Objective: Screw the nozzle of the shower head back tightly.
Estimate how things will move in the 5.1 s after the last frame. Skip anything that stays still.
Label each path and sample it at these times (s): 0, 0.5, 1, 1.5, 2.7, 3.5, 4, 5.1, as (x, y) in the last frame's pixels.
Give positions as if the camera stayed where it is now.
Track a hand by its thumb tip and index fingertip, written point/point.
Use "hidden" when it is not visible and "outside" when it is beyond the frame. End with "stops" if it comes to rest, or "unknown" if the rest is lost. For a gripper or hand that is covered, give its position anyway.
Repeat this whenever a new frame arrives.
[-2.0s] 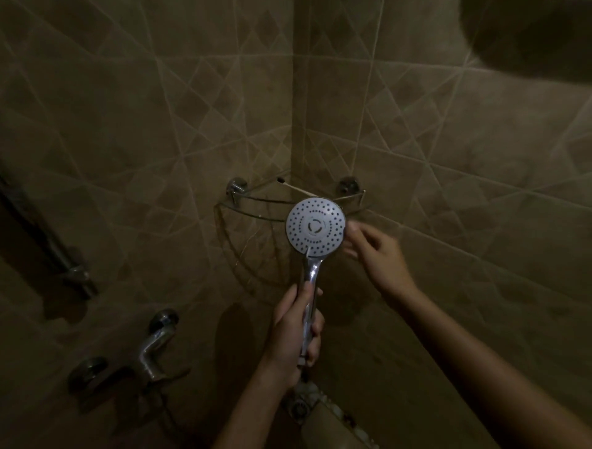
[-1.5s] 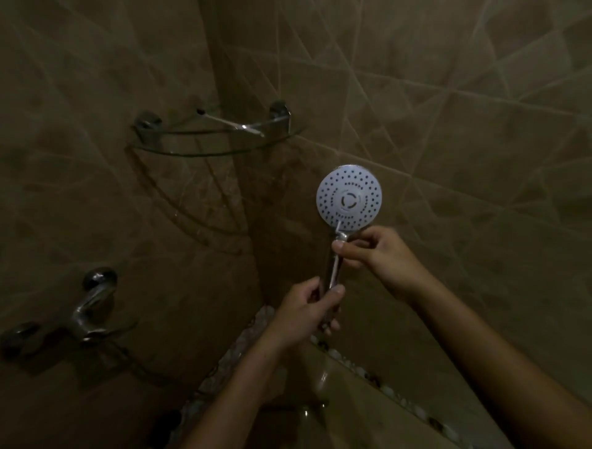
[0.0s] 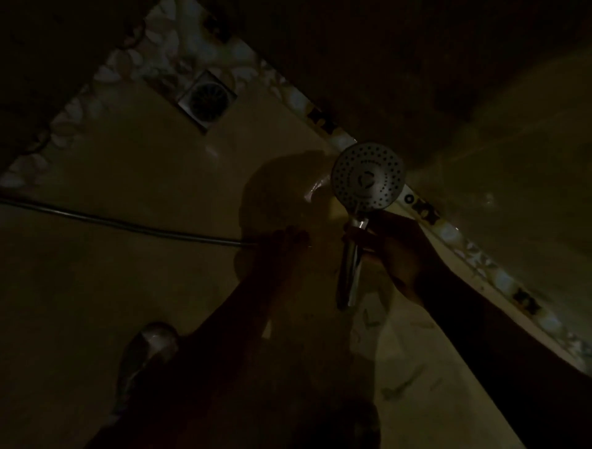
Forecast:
flexible metal shower hose: (139, 230) (126, 235) hidden hidden hidden hidden hidden hidden
left hand: (306, 255)/(300, 235) (280, 239)/(275, 220) unknown

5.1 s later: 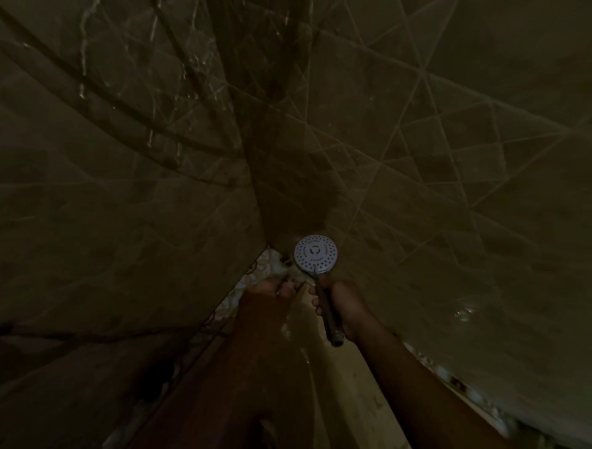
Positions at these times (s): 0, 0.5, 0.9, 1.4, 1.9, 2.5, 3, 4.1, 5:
chrome handheld shower head: (319, 272) (320, 277) (312, 284) (310, 289) (310, 286) (320, 283) (335, 281) (293, 149) hidden
flexible metal shower hose: (162, 331) (155, 349) (148, 349) (145, 359) (145, 367) (147, 360) (116, 407) (74, 432) hidden
left hand: (288, 280)/(282, 291) (288, 278)/(280, 291) (278, 274)/(274, 293) (301, 279)/(284, 308) (293, 278)/(284, 309) (285, 291)/(281, 312) (228, 318)/(224, 348) (79, 293)/(87, 326) unknown
right hand: (322, 280)/(313, 288) (324, 287)/(313, 295) (317, 293)/(308, 303) (311, 302)/(303, 305) (311, 298)/(302, 301) (319, 293)/(309, 303) (337, 293)/(325, 308) (297, 174)/(282, 166) unknown

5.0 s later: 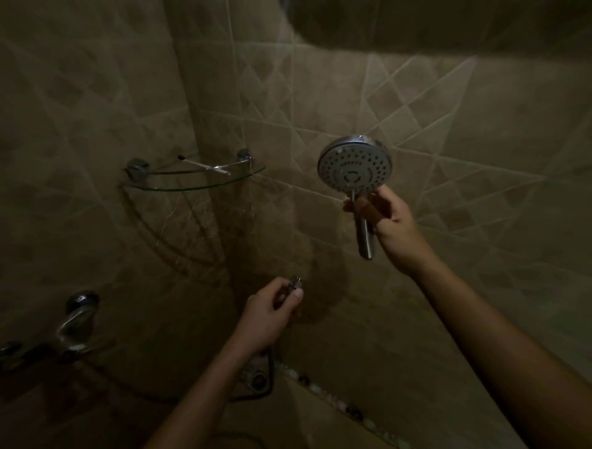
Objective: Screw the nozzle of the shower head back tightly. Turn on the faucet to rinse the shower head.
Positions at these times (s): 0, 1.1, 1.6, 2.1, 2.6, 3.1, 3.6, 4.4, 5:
chrome handheld shower head: (358, 188) (357, 146) (355, 144) (360, 153) (357, 162) (351, 171) (355, 176) (343, 187) (329, 194)
flexible metal shower hose: (236, 398) (294, 362) (307, 375) (303, 374) (299, 386) (295, 394) (297, 393) (294, 396) (294, 400)
left hand: (300, 289)/(299, 297) (346, 266)/(350, 256) (343, 265)/(349, 267) (344, 269)/(351, 271) (343, 281)/(351, 279) (340, 287)/(349, 284) (337, 291)/(345, 286) (338, 298)/(338, 299) (333, 303)/(338, 305)
right hand: (358, 202)/(352, 188) (351, 179)/(347, 156) (351, 191)/(340, 157) (348, 202)/(342, 174) (342, 221)/(339, 186) (345, 235)/(334, 210) (339, 240)/(337, 213) (340, 253)/(327, 211) (322, 247)/(321, 224)

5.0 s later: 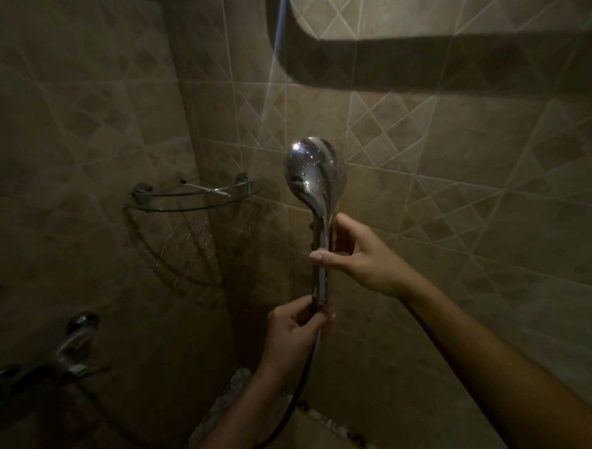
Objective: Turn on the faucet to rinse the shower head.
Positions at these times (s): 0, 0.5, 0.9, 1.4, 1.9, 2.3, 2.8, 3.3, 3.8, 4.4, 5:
chrome handheld shower head: (321, 207) (326, 208) (330, 205) (331, 208) (328, 206) (337, 214) (342, 219) (346, 229) (341, 233) (341, 239) (338, 243)
flexible metal shower hose: (296, 398) (295, 394) (296, 392) (297, 389) (300, 389) (302, 390) (300, 391) (302, 393) (304, 398) (307, 403) (303, 414)
left hand: (329, 306)/(332, 307) (327, 305)/(335, 301) (328, 303)/(335, 299) (327, 303)/(330, 307) (336, 301)/(334, 306) (333, 306)/(334, 316) (336, 310)/(335, 322) (340, 316)/(342, 325) (338, 320)/(338, 329) (341, 324)/(341, 335) (336, 326)/(337, 337)
right hand: (316, 253)/(315, 233) (323, 259)/(311, 235) (322, 258)/(313, 230) (321, 260)/(319, 238) (323, 257)/(317, 228) (319, 257)/(320, 239) (322, 260)/(323, 240) (320, 263)/(330, 261) (332, 264)/(328, 257) (334, 272)/(329, 260) (325, 273)/(322, 271)

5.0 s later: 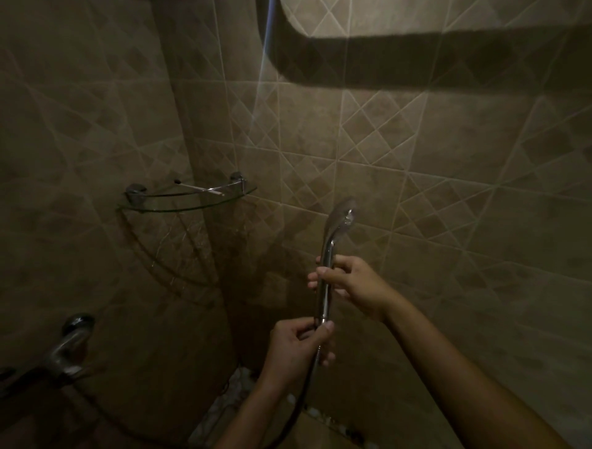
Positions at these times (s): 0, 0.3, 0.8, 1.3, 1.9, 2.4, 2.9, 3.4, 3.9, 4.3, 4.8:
chrome handheld shower head: (331, 241) (327, 236) (323, 238) (330, 248) (341, 248) (331, 245) (339, 247) (350, 255) (326, 278) (255, 293) (233, 305)
flexible metal shower hose: (297, 411) (297, 415) (294, 419) (294, 423) (290, 425) (303, 434) (298, 428) outside (313, 437) (218, 424) outside
left hand: (330, 323)/(331, 335) (329, 324)/(330, 336) (328, 328)/(329, 339) (330, 334)/(327, 348) (337, 340)/(332, 356) (346, 350)/(338, 351) (361, 350)/(335, 357) (365, 341)/(362, 345) (346, 355)/(340, 353) (171, 361)/(180, 367) (86, 374)/(89, 381)
right hand: (318, 271)/(315, 269) (314, 266)/(310, 268) (323, 277)/(314, 268) (319, 283)/(319, 275) (314, 272)/(324, 278) (304, 243)/(311, 265) (313, 256)/(322, 276) (331, 262)/(345, 282) (305, 293)/(320, 307) (242, 297)/(240, 302) (223, 309)/(225, 319)

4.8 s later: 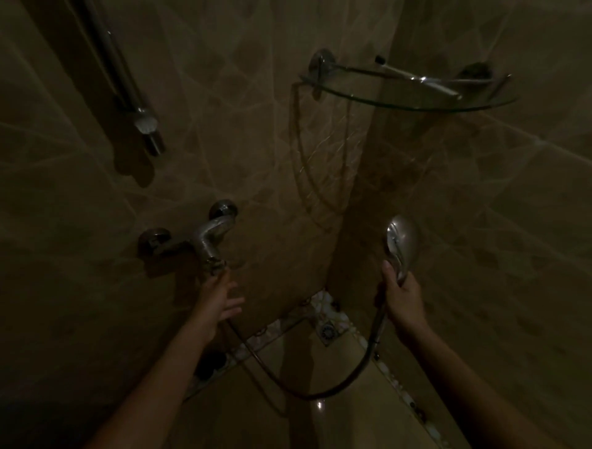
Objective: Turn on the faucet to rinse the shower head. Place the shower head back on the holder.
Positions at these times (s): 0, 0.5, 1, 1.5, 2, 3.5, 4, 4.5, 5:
chrome handheld shower head: (400, 265) (405, 277) (410, 285) (414, 286) (412, 283) (481, 110) outside hidden hidden
flexible metal shower hose: (301, 395) (326, 358) (326, 367) (325, 377) (328, 357) (377, 300) (406, 151) (418, 29) hidden
chrome faucet lever: (216, 269) (222, 264) (223, 267) (222, 267) (220, 266) (208, 243) hidden hidden hidden
left hand: (229, 268)/(228, 273) (243, 268)/(246, 264) (238, 268)/(246, 276) (235, 269)/(242, 272) (237, 268)/(241, 268) (412, 258)/(401, 254) (463, 53)/(478, 45) outside unknown
right hand: (384, 264)/(383, 277) (391, 272)/(391, 281) (399, 280)/(398, 285) (401, 280)/(401, 285) (399, 279)/(400, 287) (425, 147)/(443, 150) outside unknown

